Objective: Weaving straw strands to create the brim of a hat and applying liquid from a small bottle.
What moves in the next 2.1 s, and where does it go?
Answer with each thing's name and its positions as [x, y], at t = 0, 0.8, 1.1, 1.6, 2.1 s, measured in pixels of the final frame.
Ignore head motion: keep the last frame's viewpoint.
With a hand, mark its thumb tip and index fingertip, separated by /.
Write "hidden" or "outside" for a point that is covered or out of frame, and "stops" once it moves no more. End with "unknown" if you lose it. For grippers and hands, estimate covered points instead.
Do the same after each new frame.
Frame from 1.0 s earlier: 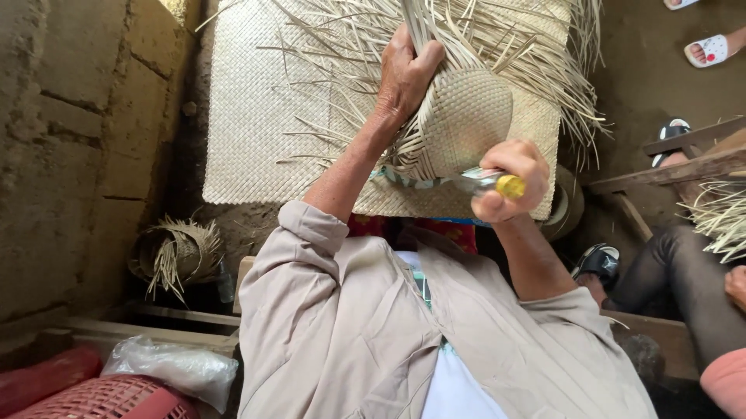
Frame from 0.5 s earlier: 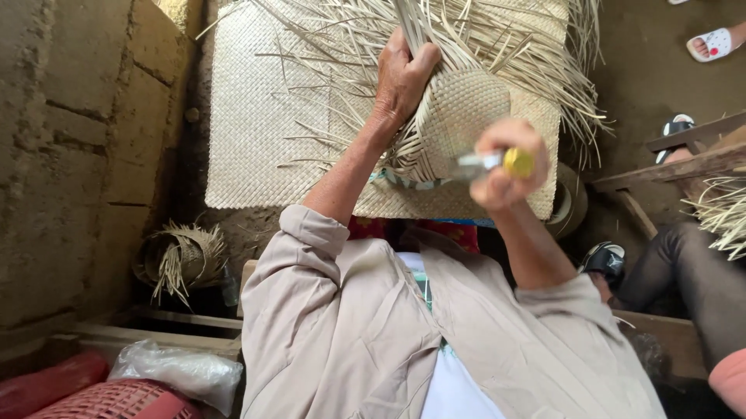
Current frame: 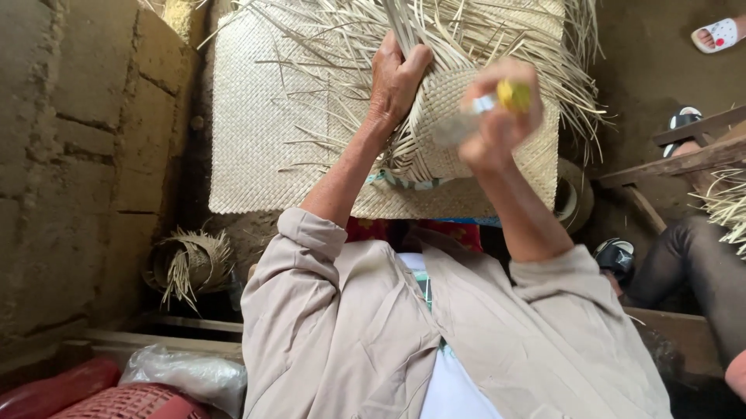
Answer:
small clear bottle with yellow cap: [476, 113] [486, 155] [467, 61] [454, 52] [465, 69]
right hand: [499, 110]/[478, 97] [499, 150]/[486, 139] [498, 45]/[475, 40] [486, 17]/[472, 14] [484, 52]/[468, 52]

